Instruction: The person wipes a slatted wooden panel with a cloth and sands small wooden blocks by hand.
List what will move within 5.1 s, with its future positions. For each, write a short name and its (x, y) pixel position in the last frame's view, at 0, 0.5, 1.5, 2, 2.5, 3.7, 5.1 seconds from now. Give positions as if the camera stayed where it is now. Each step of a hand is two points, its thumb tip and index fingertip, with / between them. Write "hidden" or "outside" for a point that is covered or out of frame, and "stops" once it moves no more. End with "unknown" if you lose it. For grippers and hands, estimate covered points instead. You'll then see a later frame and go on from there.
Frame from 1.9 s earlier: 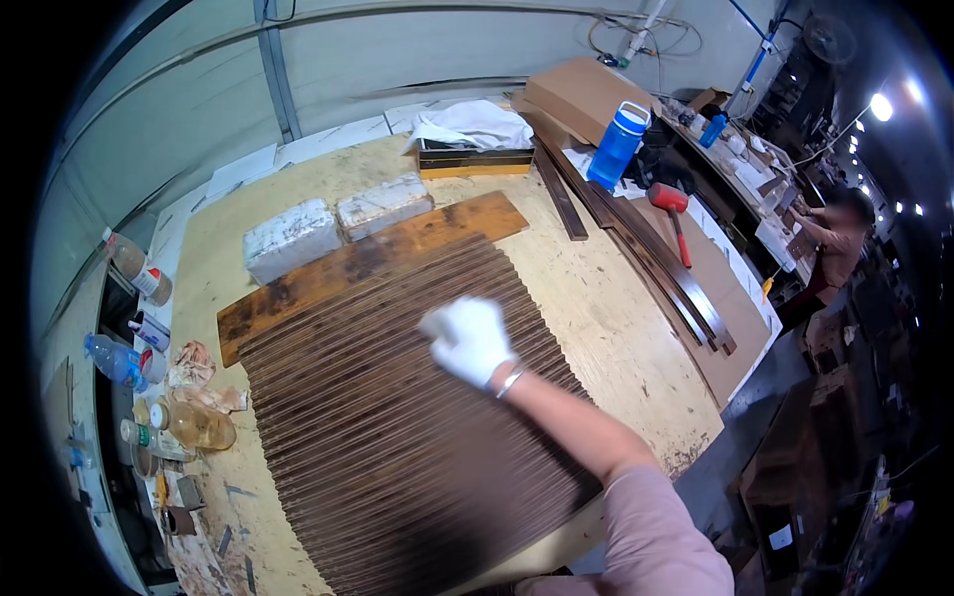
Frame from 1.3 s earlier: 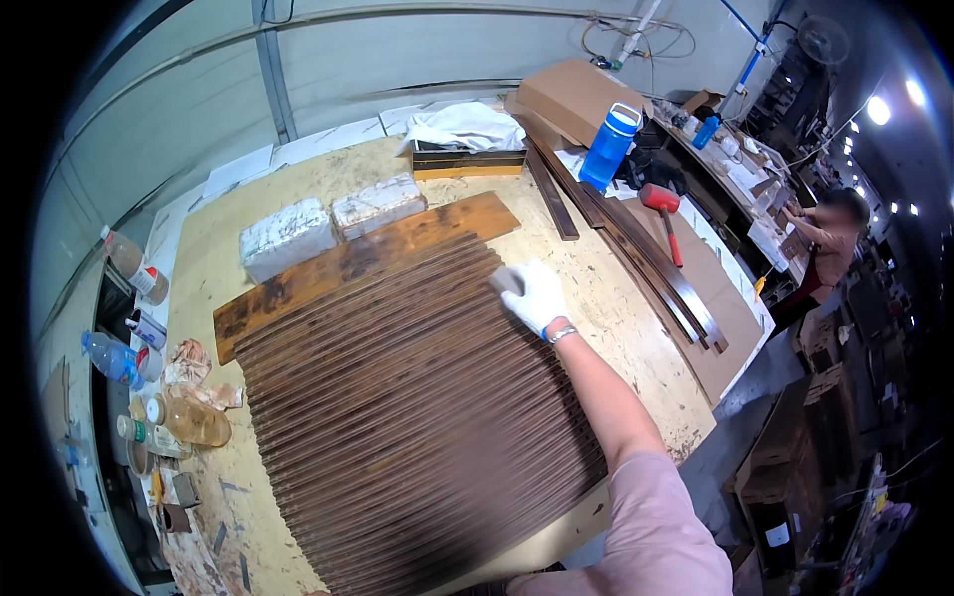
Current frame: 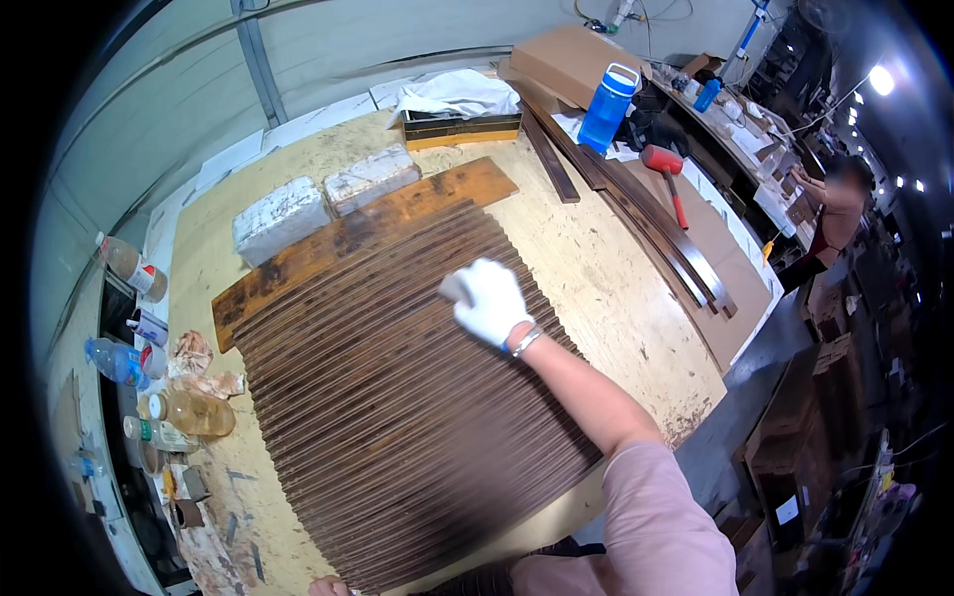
small brown sanding block: (453, 288) (413, 308) (562, 257) (511, 282) (437, 352) (564, 278) (496, 343)
white wiping cloth: hidden hidden hidden hidden (354, 595) (357, 592) outside
right hand: (463, 295)/(467, 290) (427, 316)/(417, 309) (570, 262)/(566, 257) (517, 298)/(516, 286) (456, 364)/(445, 359) (572, 281)/(569, 271) (508, 355)/(499, 353)

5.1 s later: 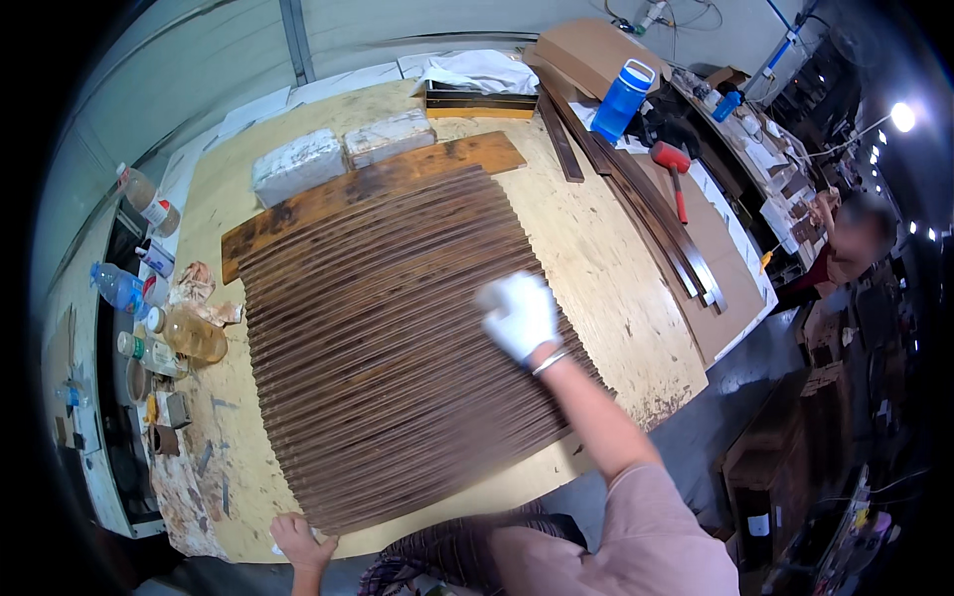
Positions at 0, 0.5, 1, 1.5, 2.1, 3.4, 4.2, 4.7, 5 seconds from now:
small brown sanding block: (489, 297) (505, 302) (500, 284) (285, 339) (248, 421) (186, 432) (176, 425) stops
white wiping cloth: (279, 547) (278, 546) (281, 544) (291, 542) (267, 493) stops
thin applicator stick: hidden hidden hidden hidden (147, 450) (161, 433) (163, 438) (164, 438) (153, 439)
left hand: (340, 534)/(303, 524) (341, 534)/(304, 524) (340, 534)/(310, 523) (354, 532)/(322, 521) (252, 483)/(227, 469) (162, 427)/(164, 435) (176, 453)/(177, 458) (181, 453)/(182, 461) (168, 456)/(168, 456)
right hand: (499, 309)/(491, 307) (515, 312)/(510, 303) (502, 298)/(502, 277) (298, 343)/(291, 346) (254, 431)/(251, 411) (185, 423)/(192, 427) (174, 414)/(178, 420) (172, 413)/(177, 420) (169, 414)/(177, 429)

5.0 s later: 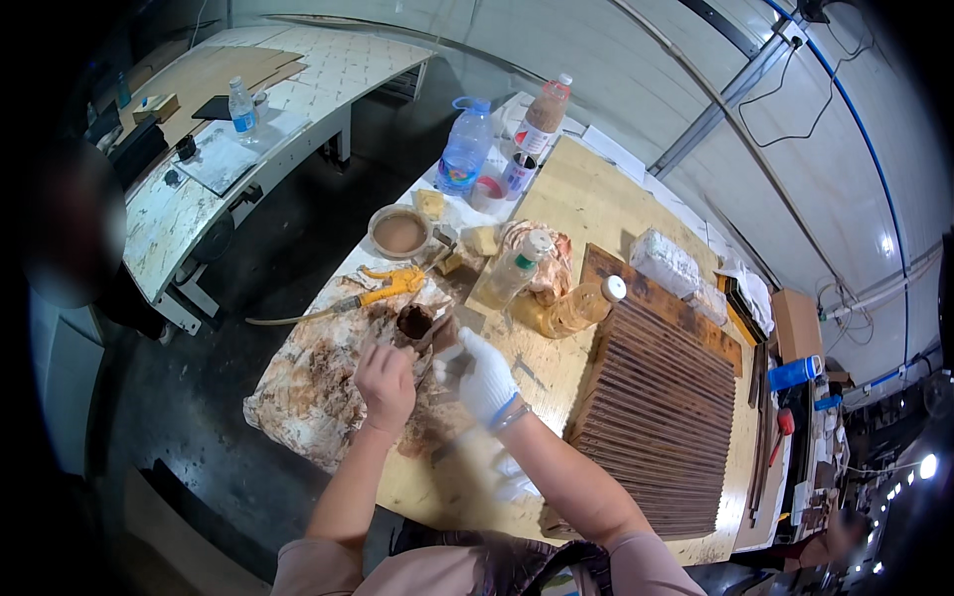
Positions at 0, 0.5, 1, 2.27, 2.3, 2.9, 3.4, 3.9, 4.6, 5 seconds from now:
small brown sanding block: (446, 335) (452, 333) (447, 341) (618, 425) (623, 428) (665, 440) (664, 379) (599, 287) (600, 283) (706, 336)
white wiping cloth: (513, 475) (513, 475) (513, 475) (513, 475) (528, 466) (509, 443) (512, 436) (493, 451) stops
thin applicator stick: (431, 332) (437, 328) hidden (391, 322) (391, 322) (391, 322) (391, 322) (391, 322) (391, 322) hidden
left hand: (406, 353)/(404, 352) (413, 382)/(407, 361) (403, 347)/(397, 353) (501, 466)/(502, 456) (506, 471)/(508, 461) (502, 456)/(503, 441) (499, 437)/(504, 416) (526, 457)/(528, 438) (524, 456)/(529, 439) (519, 461)/(523, 440)
right hand: (465, 328)/(453, 345) (473, 329)/(454, 342) (462, 341)/(451, 343) (636, 426)/(611, 416) (642, 430)/(618, 419) (679, 444)/(664, 436) (668, 381)/(665, 366) (595, 301)/(606, 291) (596, 294)/(606, 288) (707, 342)/(705, 343)

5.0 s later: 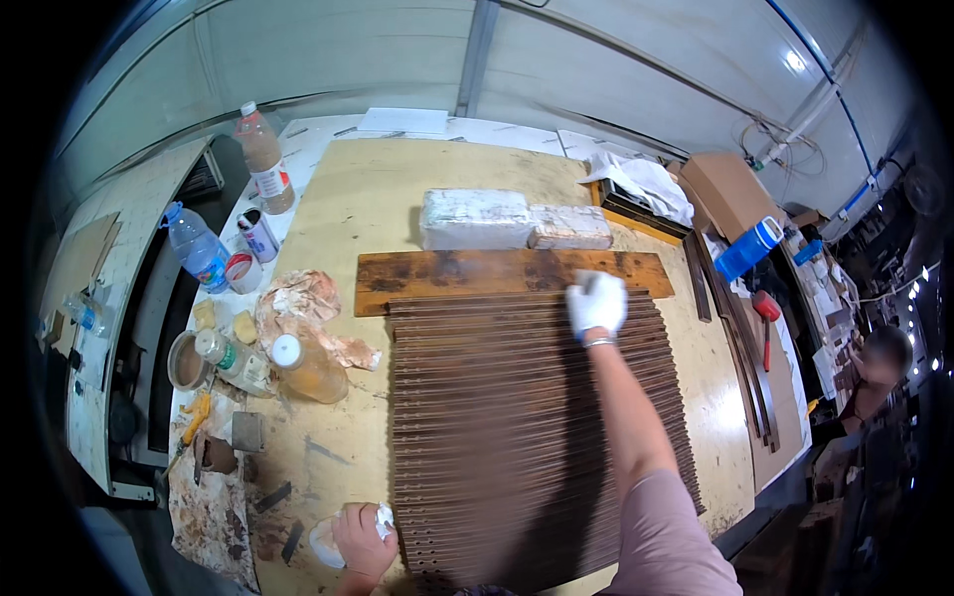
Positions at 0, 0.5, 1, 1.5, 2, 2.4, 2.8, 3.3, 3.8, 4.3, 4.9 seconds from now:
small brown sanding block: (583, 279) (503, 292) (559, 299) (499, 298) (650, 276) (651, 287) (654, 284) (652, 294) (609, 310) (535, 333) (628, 312)
white wiping cloth: (340, 535) (340, 534) (328, 533) (322, 530) (349, 515) (350, 509) hidden hidden hidden (344, 507) (346, 510)
left hand: (387, 529)/(375, 510) (384, 528)/(373, 508) (372, 529)/(363, 507) (360, 524)/(354, 504) (363, 519)/(347, 499) (362, 520)/(344, 500) (366, 517)/(340, 498) (366, 517)/(340, 500) (362, 516)/(330, 498) (363, 512)/(340, 494) (356, 519)/(343, 500)
right hand: (587, 286)/(586, 289) (505, 304)/(500, 298) (560, 312)/(558, 307) (503, 313)/(508, 300) (651, 285)/(647, 279) (647, 301)/(644, 298) (652, 294)/(657, 287) (658, 304)/(651, 298) (615, 324)/(616, 318) (545, 345)/(548, 346) (629, 325)/(632, 315)

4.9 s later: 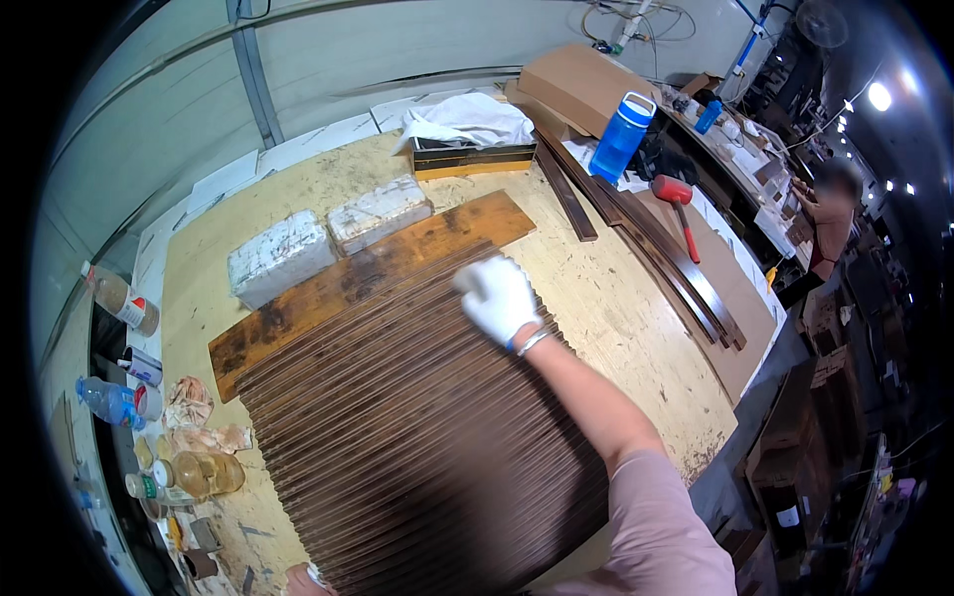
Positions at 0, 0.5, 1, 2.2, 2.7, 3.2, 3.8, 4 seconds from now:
small brown sanding block: (465, 279) (487, 267) (379, 311) (303, 365) (256, 400) (340, 342) (340, 369) (263, 468)
white wiping cloth: (315, 574) (318, 577) (319, 577) outside stops
left hand: (324, 579)/(305, 566) (325, 575)/(307, 564) (327, 576)/(308, 564) (341, 584)/(319, 568) (345, 578)/(322, 562) (347, 578)/(323, 563) (337, 579)/(319, 567) (332, 576)/(314, 564)
right hand: (471, 293)/(472, 279) (486, 281)/(488, 274) (392, 325)/(383, 319) (309, 380)/(314, 372) (263, 411)/(269, 395) (339, 358)/(344, 346) (352, 377)/(340, 374) (277, 473)/(272, 463)

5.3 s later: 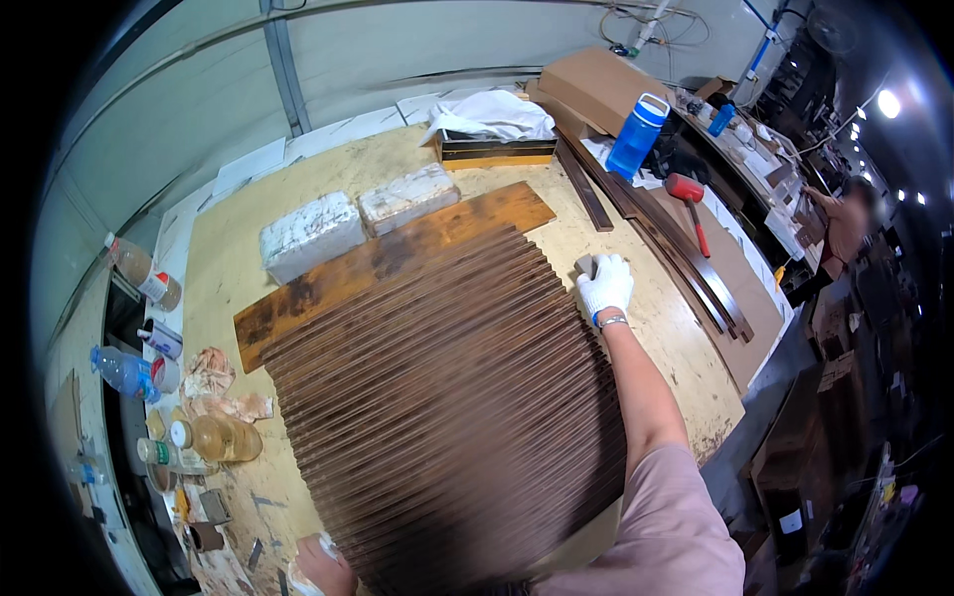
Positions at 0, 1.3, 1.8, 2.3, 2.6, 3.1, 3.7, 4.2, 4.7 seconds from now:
small brown sanding block: (586, 265) (340, 386) (267, 551) outside outside (311, 575) stops
white wiping cloth: (307, 569) (314, 573) (310, 571) (307, 584) (307, 584) (331, 588) (329, 564) (555, 491) (608, 444)
left hand: (334, 555)/(315, 536) (352, 546)/(331, 532) (347, 545)/(311, 527) (271, 589)/(249, 586) outside/(229, 595) (325, 569)/(315, 564) outside/(301, 587) (565, 491)/(563, 450) (602, 490)/(629, 452)
right hand: (581, 275)/(591, 265) (366, 382)/(371, 366) (309, 511)/(292, 486) (324, 585)/(316, 554) (410, 594)/(413, 573) (493, 571)/(479, 545) (674, 433)/(681, 394) (631, 477)/(625, 409) (622, 478)/(625, 410)

